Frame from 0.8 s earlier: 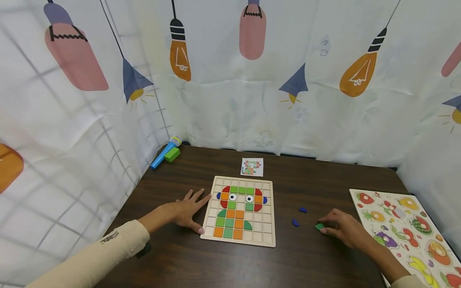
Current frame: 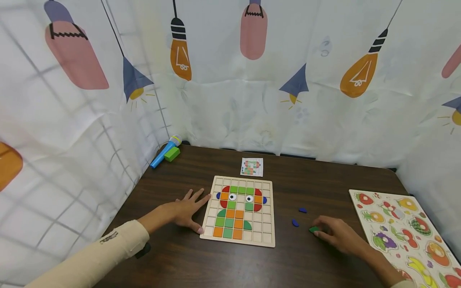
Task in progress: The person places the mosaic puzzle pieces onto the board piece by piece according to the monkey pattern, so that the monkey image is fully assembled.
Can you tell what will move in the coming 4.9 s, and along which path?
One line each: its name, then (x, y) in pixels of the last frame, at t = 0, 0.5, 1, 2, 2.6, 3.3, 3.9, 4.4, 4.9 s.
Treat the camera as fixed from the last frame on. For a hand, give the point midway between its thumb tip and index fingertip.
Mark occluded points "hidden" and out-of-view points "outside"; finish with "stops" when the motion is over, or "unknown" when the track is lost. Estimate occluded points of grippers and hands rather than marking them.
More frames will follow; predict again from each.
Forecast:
green quarter-circle puzzle piece: (314, 230) (276, 225) (225, 228) (210, 230) stops
right hand: (307, 233) (268, 230) (217, 234) (203, 235) (203, 234) (228, 218) (293, 206) (298, 211) (296, 214)

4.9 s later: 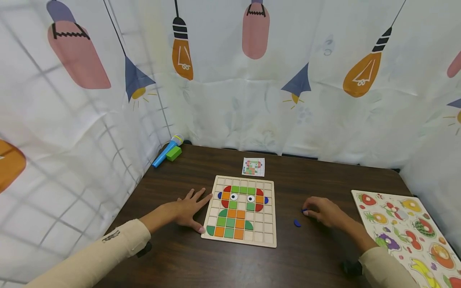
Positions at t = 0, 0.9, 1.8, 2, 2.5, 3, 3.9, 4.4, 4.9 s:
blue semicircle puzzle piece: (305, 210) (263, 207) (213, 215) (212, 217) (212, 222) stops
right hand: (298, 214) (252, 212) (201, 223) (200, 224) (205, 222) (206, 224) (239, 213) (287, 223) (290, 225)

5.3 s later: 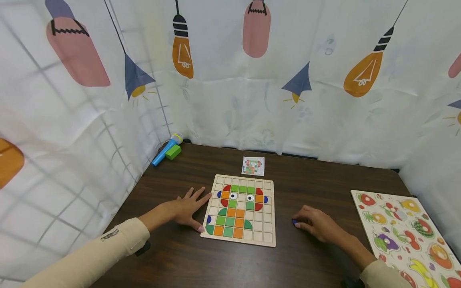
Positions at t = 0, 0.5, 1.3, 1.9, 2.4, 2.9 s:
blue semicircle puzzle piece: (295, 222) (290, 225) (235, 211) (214, 209) stops
right hand: (288, 226) (282, 230) (226, 215) (204, 213) (203, 213) unknown

